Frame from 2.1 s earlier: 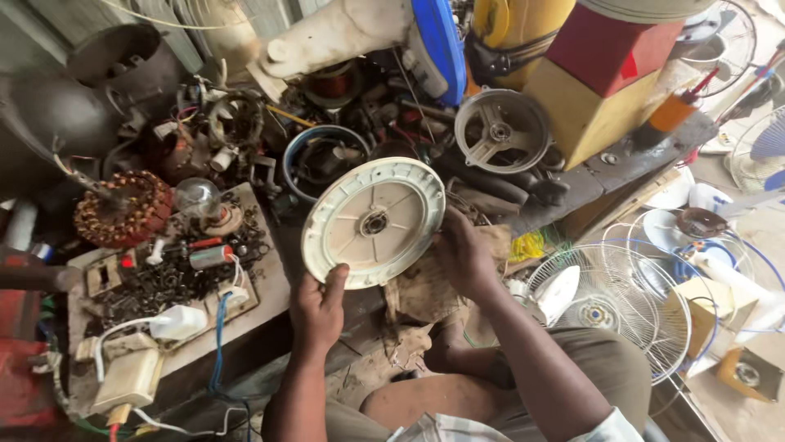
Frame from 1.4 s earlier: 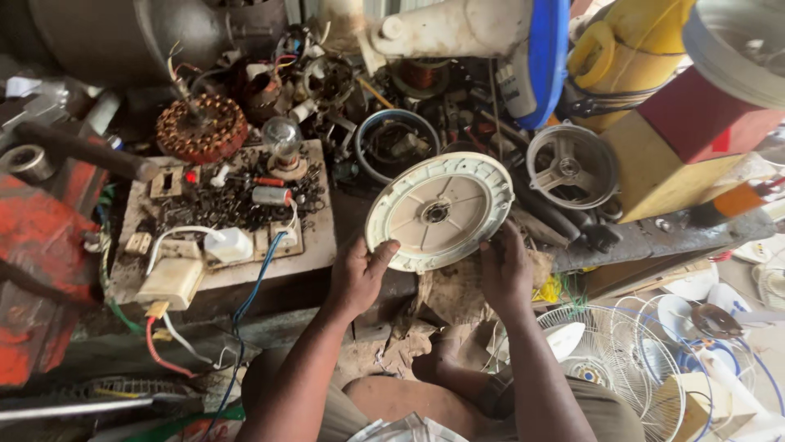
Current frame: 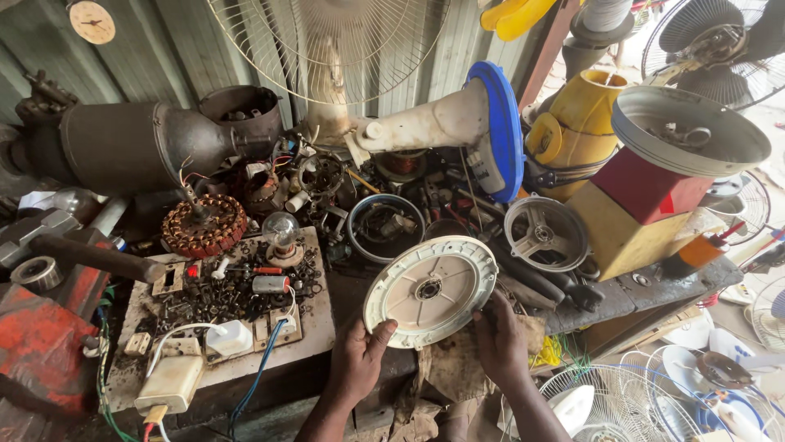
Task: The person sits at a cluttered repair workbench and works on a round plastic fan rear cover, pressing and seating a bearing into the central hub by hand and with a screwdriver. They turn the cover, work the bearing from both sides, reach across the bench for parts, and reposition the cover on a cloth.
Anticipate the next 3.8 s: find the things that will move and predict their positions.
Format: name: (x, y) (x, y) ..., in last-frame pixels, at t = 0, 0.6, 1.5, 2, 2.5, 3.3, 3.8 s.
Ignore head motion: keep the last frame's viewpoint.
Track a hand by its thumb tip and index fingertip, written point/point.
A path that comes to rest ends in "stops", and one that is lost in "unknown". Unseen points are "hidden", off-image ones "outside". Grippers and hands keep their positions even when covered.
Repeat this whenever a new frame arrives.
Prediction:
round cream plastic fan cover: (429, 291) (434, 291) (447, 276) (450, 275) (448, 279) (433, 290) (422, 287)
left hand: (392, 324)/(391, 306) (394, 323)/(389, 305) outside unknown

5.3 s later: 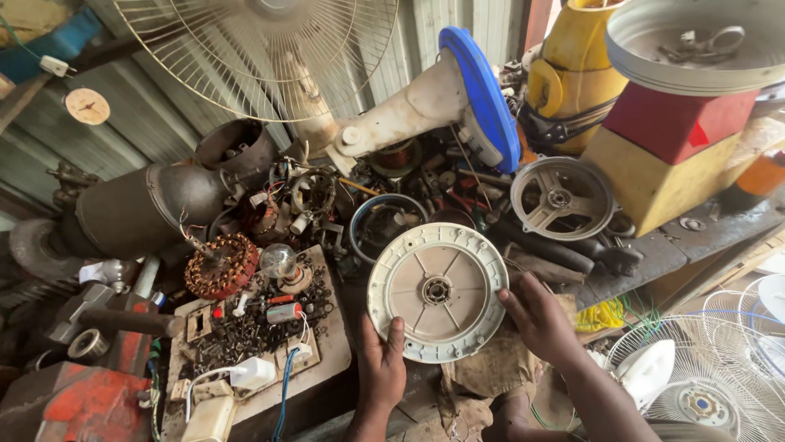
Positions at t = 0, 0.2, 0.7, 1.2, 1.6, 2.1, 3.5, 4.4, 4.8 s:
round cream plastic fan cover: (437, 291) (436, 297) (436, 297) (436, 298) (434, 298) (426, 304) (442, 293) (450, 291) (455, 288)
left hand: (396, 322)/(392, 307) (392, 322)/(390, 309) (389, 321)/(388, 302) (388, 323)/(386, 302) (388, 327)/(384, 311) (386, 333)/(383, 323) (430, 283)/(424, 264) (447, 275)/(443, 251) (458, 269)/(454, 248)
right hand: (500, 295)/(504, 292) (499, 299)/(499, 275) (503, 294)/(500, 279) (506, 296)/(503, 275) (504, 302)/(502, 277) (504, 300)/(502, 277) (490, 300)/(486, 283) stops

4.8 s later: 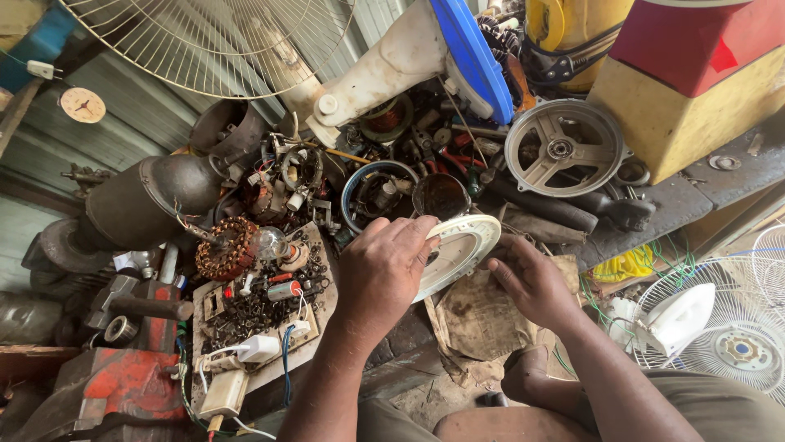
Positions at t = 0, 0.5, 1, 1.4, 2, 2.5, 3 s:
round cream plastic fan cover: (446, 255) (466, 247) (461, 246) (442, 253) (464, 257) (473, 307) (457, 300)
left hand: (438, 240)/(433, 218) (463, 230)/(460, 212) (464, 219)/(456, 198) (412, 276)/(407, 257) (420, 295)/(411, 282) (422, 328)/(411, 304) (424, 321)/(409, 299)
right hand: (492, 266)/(489, 242) (492, 262)/(496, 232) (497, 244)/(496, 232) (502, 234)/(494, 233) (512, 238)/(514, 223) (528, 278)/(526, 236) (603, 208)/(583, 182)

